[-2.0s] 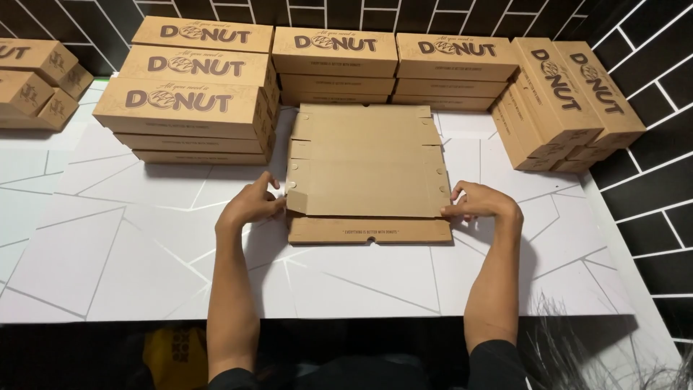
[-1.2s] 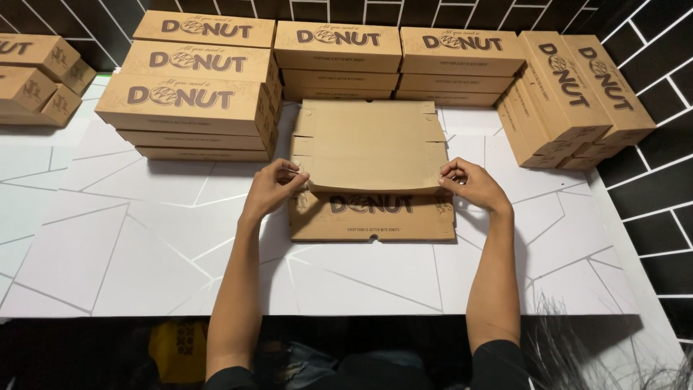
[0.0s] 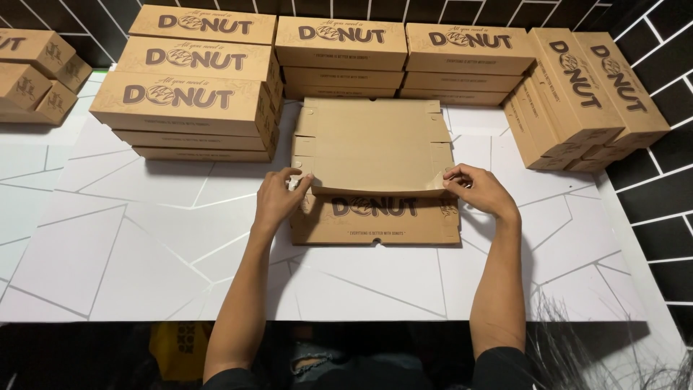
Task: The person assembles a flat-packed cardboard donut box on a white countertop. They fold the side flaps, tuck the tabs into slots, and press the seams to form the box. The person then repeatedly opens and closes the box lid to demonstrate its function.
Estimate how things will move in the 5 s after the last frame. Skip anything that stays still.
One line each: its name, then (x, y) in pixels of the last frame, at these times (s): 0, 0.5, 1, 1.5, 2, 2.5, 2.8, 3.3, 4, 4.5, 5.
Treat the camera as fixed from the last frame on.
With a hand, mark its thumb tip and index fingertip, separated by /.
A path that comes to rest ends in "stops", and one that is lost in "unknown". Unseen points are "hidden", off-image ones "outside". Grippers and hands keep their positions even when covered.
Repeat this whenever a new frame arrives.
left hand: (312, 175)/(300, 175) (317, 173)/(296, 173) (308, 171)/(304, 163) (314, 177)/(310, 166) (320, 173)/(315, 168) (319, 176)/(308, 163) (351, 173)/(344, 157) (437, 195)/(443, 172) (435, 190)/(443, 171) (434, 191)/(443, 172) (433, 194)/(440, 157)
right hand: (445, 188)/(444, 180) (348, 195)/(345, 170) (318, 183)/(316, 163) (317, 190)/(313, 166) (312, 191)/(318, 176) (365, 172)/(360, 153) (475, 171)/(477, 155) (445, 175)/(443, 171) (449, 175)/(457, 162) (450, 172)/(457, 163) (446, 173)/(448, 171)

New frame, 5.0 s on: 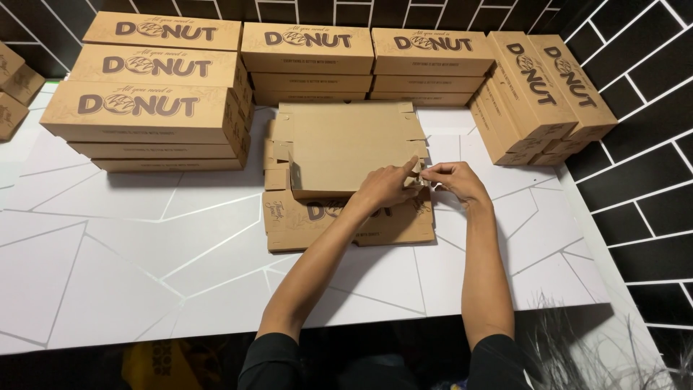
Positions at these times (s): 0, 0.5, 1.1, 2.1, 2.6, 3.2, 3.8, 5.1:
foldable brown cardboard donut box: (353, 149) (353, 148) (352, 149) (353, 149) (357, 158) (363, 167) (364, 164) (359, 167)
left hand: (410, 195)/(415, 159) (424, 187)/(410, 156) (294, 168)/(279, 153) (298, 168)/(298, 137) (295, 160)/(291, 156) (302, 171)/(294, 158) (302, 166)/(293, 159) (299, 164)/(298, 166)
right hand: (422, 174)/(423, 173) (416, 171)/(422, 174) (412, 166)/(422, 154) (402, 154)/(406, 132) (421, 165)/(418, 150) (301, 161)/(312, 163) (301, 160)/(302, 163) (300, 168)/(295, 168)

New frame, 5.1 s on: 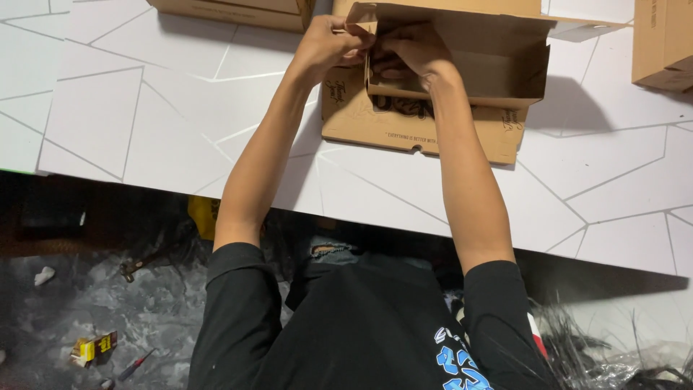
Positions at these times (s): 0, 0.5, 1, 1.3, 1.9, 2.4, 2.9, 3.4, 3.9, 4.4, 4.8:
foldable brown cardboard donut box: (455, 56) (456, 48) (459, 48) (459, 56) (460, 56) (451, 68) (439, 63) (442, 62) (439, 59) (439, 56) (469, 33)
left hand: (375, 38)/(373, 41) (370, 42)/(368, 47) (369, 48)/(371, 50) (371, 46)/(365, 62) (401, 47)/(377, 73) (536, 62)/(527, 68) (522, 65)/(515, 53) (531, 66)/(517, 66) (519, 72)/(519, 51) (551, 73)/(531, 86) (467, 109)/(466, 114)
right hand: (375, 45)/(369, 43) (373, 45)/(372, 56) (377, 52)/(374, 53) (375, 50)/(368, 52) (561, 53)/(552, 52) (550, 61)/(545, 64) (550, 52)/(536, 58) (548, 51)/(536, 54) (534, 59)/(528, 59) (531, 73)/(526, 62) (549, 74)/(548, 67)

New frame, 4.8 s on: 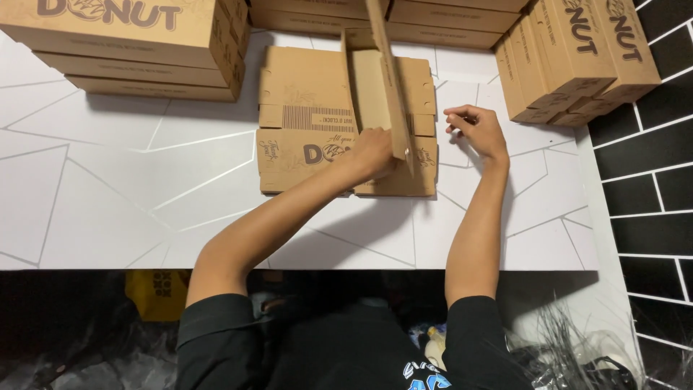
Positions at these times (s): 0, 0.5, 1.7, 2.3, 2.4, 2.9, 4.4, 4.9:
foldable brown cardboard donut box: (378, 92) (378, 93) (360, 94) (359, 87) stops
left hand: (389, 152)/(390, 156) (323, 144)/(350, 134) (321, 127)/(316, 125) (324, 135)/(313, 132) (325, 135)/(314, 130) (315, 136)/(310, 128) (309, 127)/(293, 124) (309, 128)/(292, 125)
right hand: (447, 118)/(444, 113) (441, 117)/(435, 75) (367, 130)/(375, 107) (373, 130)/(392, 112) (391, 125)/(415, 110) (349, 135)/(365, 112) (316, 149)/(337, 123) (391, 123)/(417, 108)

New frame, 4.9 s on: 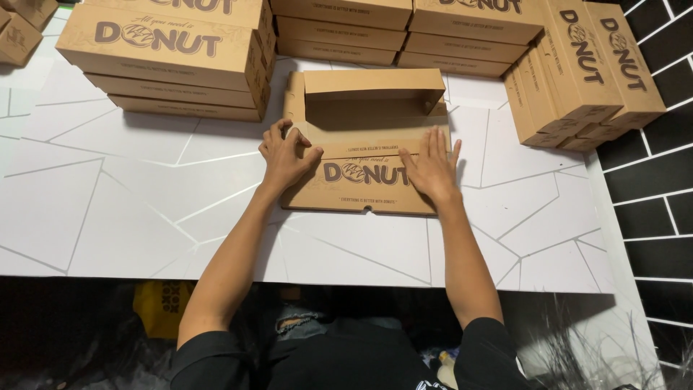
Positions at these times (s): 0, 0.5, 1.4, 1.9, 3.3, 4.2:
right hand: (400, 147)/(425, 133) (346, 168)/(359, 143) (353, 163)/(365, 142) (344, 166)/(363, 143) (392, 147)/(410, 130) (401, 144)/(420, 132)

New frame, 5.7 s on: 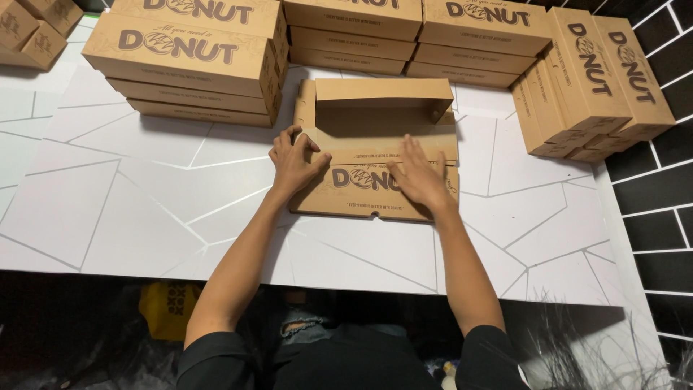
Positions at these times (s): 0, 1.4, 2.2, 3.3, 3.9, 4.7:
right hand: (386, 159)/(399, 142) (356, 169)/(367, 148) (373, 161)/(389, 142) (389, 156)/(410, 139) (413, 151)/(435, 140) (405, 152)/(428, 139)

